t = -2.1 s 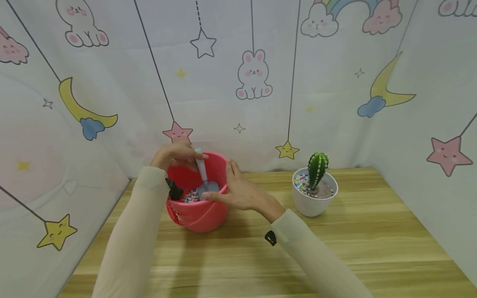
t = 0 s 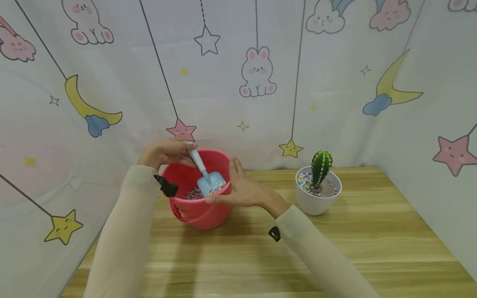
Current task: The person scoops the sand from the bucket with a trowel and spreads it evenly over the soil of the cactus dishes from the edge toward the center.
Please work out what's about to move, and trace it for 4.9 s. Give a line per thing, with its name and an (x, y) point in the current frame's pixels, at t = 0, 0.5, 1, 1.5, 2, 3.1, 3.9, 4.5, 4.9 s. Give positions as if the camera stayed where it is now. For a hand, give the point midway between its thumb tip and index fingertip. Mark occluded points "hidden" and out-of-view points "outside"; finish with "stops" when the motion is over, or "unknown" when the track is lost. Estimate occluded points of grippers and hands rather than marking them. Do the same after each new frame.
light blue trowel with white handle: (206, 174) (204, 169) (199, 161) (193, 158) (189, 158) (187, 158) (198, 159) (210, 158) (221, 157)
left hand: (196, 148) (191, 147) (182, 141) (170, 138) (164, 139) (158, 141) (168, 141) (181, 140) (192, 139)
right hand: (215, 176) (215, 175) (215, 175) (214, 175) (216, 172) (218, 172) (268, 163) (320, 161) (337, 161)

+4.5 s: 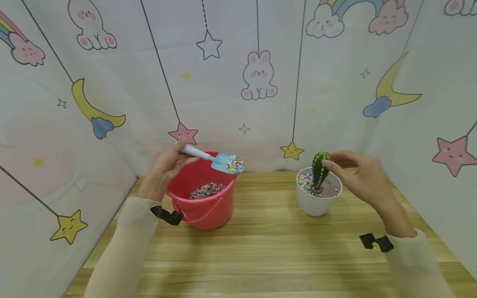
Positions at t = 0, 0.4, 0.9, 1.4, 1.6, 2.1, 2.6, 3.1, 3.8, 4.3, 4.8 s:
light blue trowel with white handle: (212, 159) (223, 158) (235, 158) (245, 158) (250, 158) (258, 160) (268, 160) (274, 160) (281, 161) (282, 164) (284, 165)
left hand: (184, 142) (195, 140) (208, 140) (218, 140) (222, 140) (231, 142) (238, 142) (247, 141) (256, 144) (258, 147) (260, 148)
right hand: (320, 162) (337, 162) (337, 168) (327, 177) (322, 178) (321, 179) (321, 179) (320, 180) (321, 180) (321, 182) (320, 184)

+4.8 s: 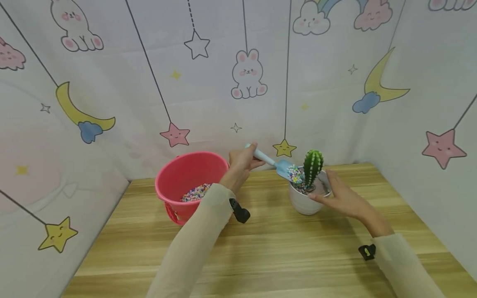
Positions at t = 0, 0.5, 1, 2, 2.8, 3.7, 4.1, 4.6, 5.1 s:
light blue trowel with white handle: (276, 164) (273, 165) (272, 164) (270, 163) (270, 161) (277, 160) (267, 154) (244, 139) (217, 134)
left hand: (252, 147) (251, 147) (251, 147) (250, 144) (252, 141) (264, 138) (250, 130) (225, 114) (194, 111)
right hand: (312, 181) (313, 178) (313, 181) (311, 181) (310, 180) (307, 182) (307, 182) (308, 181) (311, 162)

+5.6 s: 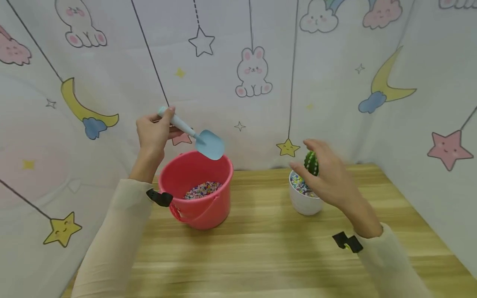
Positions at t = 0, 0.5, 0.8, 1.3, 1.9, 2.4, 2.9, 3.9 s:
light blue trowel with white handle: (195, 136) (195, 150) (198, 155) (204, 157) (205, 168) (209, 173) (210, 177) (210, 178)
left hand: (174, 112) (185, 126) (193, 133) (205, 140) (205, 148) (207, 153) (208, 158) (209, 159)
right hand: (292, 152) (250, 159) (226, 171) (213, 174) stops

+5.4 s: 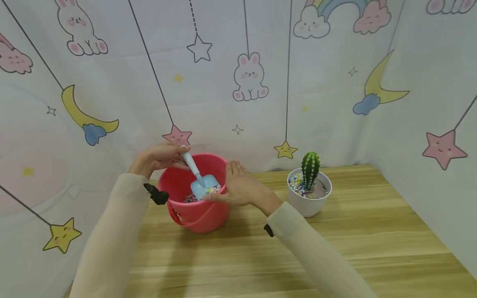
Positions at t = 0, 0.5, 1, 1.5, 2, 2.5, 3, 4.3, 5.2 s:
light blue trowel with white handle: (198, 175) (195, 177) (192, 174) (183, 171) (181, 170) (181, 171) (186, 169) (215, 161) (237, 162)
left hand: (189, 152) (181, 155) (172, 153) (159, 153) (153, 155) (152, 154) (156, 153) (186, 144) (209, 144)
right hand: (213, 178) (213, 178) (213, 178) (213, 178) (212, 178) (215, 177) (257, 167) (317, 175) (313, 181)

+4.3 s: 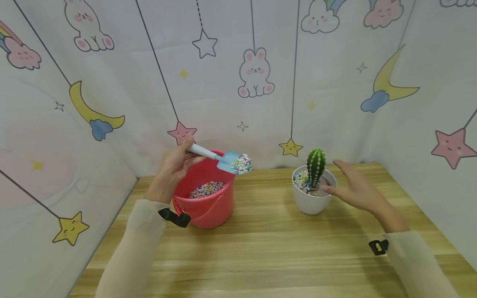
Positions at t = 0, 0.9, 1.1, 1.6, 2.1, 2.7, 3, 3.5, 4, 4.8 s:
light blue trowel with white handle: (220, 158) (242, 160) (248, 158) (261, 156) (271, 156) (274, 156) (276, 157) (277, 159) stops
left hand: (191, 140) (214, 141) (220, 140) (233, 138) (243, 138) (248, 138) (251, 139) (253, 141) stops

